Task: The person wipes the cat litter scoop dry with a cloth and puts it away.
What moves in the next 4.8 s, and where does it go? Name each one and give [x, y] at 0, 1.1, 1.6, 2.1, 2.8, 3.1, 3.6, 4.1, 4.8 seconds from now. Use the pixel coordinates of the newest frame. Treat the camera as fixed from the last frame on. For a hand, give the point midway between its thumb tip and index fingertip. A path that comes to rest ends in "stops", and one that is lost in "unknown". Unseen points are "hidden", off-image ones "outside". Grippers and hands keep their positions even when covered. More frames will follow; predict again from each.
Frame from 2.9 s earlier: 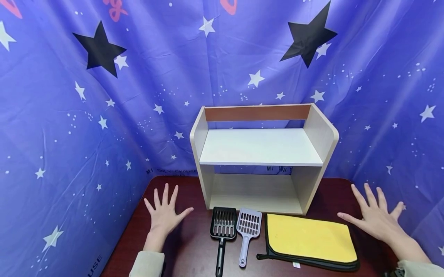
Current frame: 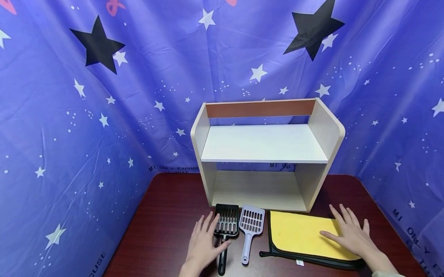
yellow cloth with black trim: [314, 239] [314, 239] [314, 239] [314, 239] [314, 238] [313, 240] [313, 241] [307, 241] [299, 238]
left hand: [227, 229] [243, 244] [245, 245] [249, 249] [251, 252] [252, 251] [253, 250] [251, 248] [250, 244]
right hand: [331, 218] [324, 223] [322, 226] [322, 225] [328, 226] [330, 229] [328, 232] [323, 231] [311, 227]

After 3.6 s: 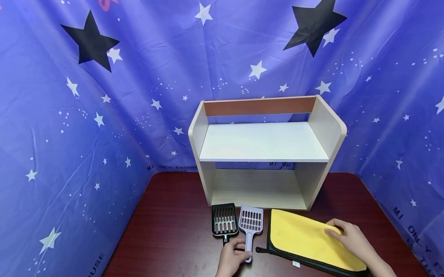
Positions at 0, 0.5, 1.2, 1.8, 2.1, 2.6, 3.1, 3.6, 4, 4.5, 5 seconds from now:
light purple litter scoop: [250, 227] [250, 225] [250, 221] [253, 219] [254, 220] [257, 219] [259, 221] [265, 221] stops
yellow cloth with black trim: [313, 241] [308, 241] [299, 238] [296, 244] [290, 243] [291, 244] [291, 243] [286, 236] [280, 233] [278, 232] [277, 230]
right hand: [329, 232] [323, 231] [311, 227] [301, 223] [298, 226] [296, 231] [294, 229] [285, 223] [278, 220] [274, 216] [281, 217]

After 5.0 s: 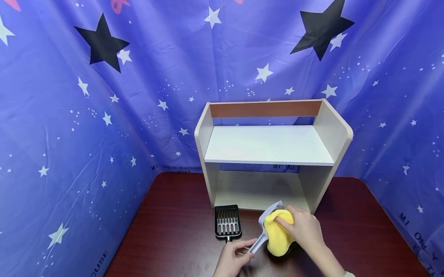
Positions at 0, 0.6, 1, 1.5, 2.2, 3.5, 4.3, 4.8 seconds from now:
yellow cloth with black trim: [281, 232] [280, 232] [282, 234] [282, 234] [286, 233] [292, 228] [286, 230] [288, 232]
right hand: [285, 220] [282, 218] [283, 220] [284, 220] [289, 218] [297, 213] [290, 220] [289, 219]

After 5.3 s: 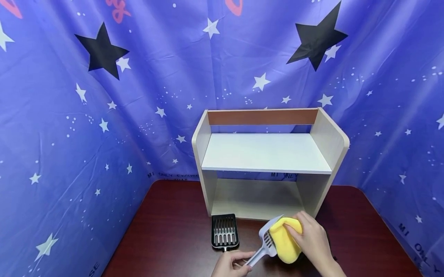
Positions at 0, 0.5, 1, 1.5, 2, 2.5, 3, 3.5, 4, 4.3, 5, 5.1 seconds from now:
light purple litter scoop: [269, 239] [268, 240] [268, 240] [269, 241] [260, 235] [257, 233] [259, 233] [260, 236] [258, 237] [254, 238] [255, 243] [257, 245]
yellow cloth with black trim: [288, 239] [293, 236] [282, 246] [287, 244] [295, 235] [300, 234] [296, 220] [282, 214] [269, 221] [268, 221] [286, 238] [288, 239]
left hand: [258, 263] [255, 265] [257, 265] [255, 265] [246, 258] [237, 250] [238, 247] [237, 246] [233, 242] [229, 240] stops
right hand: [293, 226] [302, 225] [286, 235] [292, 230] [305, 223] [310, 220] [303, 210] [286, 208] [273, 221] [274, 226] [289, 228] [291, 228]

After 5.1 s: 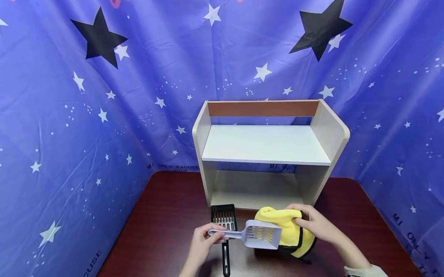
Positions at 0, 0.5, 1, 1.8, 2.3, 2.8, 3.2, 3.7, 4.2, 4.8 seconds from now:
light purple litter scoop: [256, 235] [261, 237] [258, 235] [250, 225] [259, 231] [256, 230] [251, 224] [246, 218] [258, 226] [254, 225]
yellow cloth with black trim: [287, 229] [274, 225] [272, 225] [282, 233] [266, 223] [267, 226] [278, 229] [283, 227] [269, 217] [272, 222]
left hand: [228, 233] [233, 232] [230, 229] [221, 227] [229, 226] [226, 225] [222, 221] [219, 220] [227, 223] [224, 221]
right hand: [290, 218] [278, 218] [279, 222] [291, 220] [272, 213] [274, 218] [285, 218] [291, 212] [275, 206] [277, 213]

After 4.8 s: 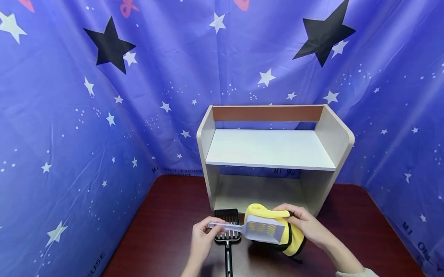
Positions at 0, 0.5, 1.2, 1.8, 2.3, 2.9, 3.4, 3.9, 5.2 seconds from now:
light purple litter scoop: [257, 229] [251, 221] [258, 222] [258, 223] [250, 218] [242, 201] [248, 197] [253, 203] [248, 203]
yellow cloth with black trim: [275, 226] [287, 231] [273, 215] [274, 220] [281, 226] [280, 222] [276, 210] [274, 207] [265, 221]
left hand: [226, 225] [221, 220] [229, 219] [229, 219] [222, 216] [218, 212] [233, 218] [248, 228] [250, 228]
right hand: [281, 217] [291, 218] [278, 204] [278, 211] [286, 215] [290, 210] [286, 204] [284, 203] [273, 218]

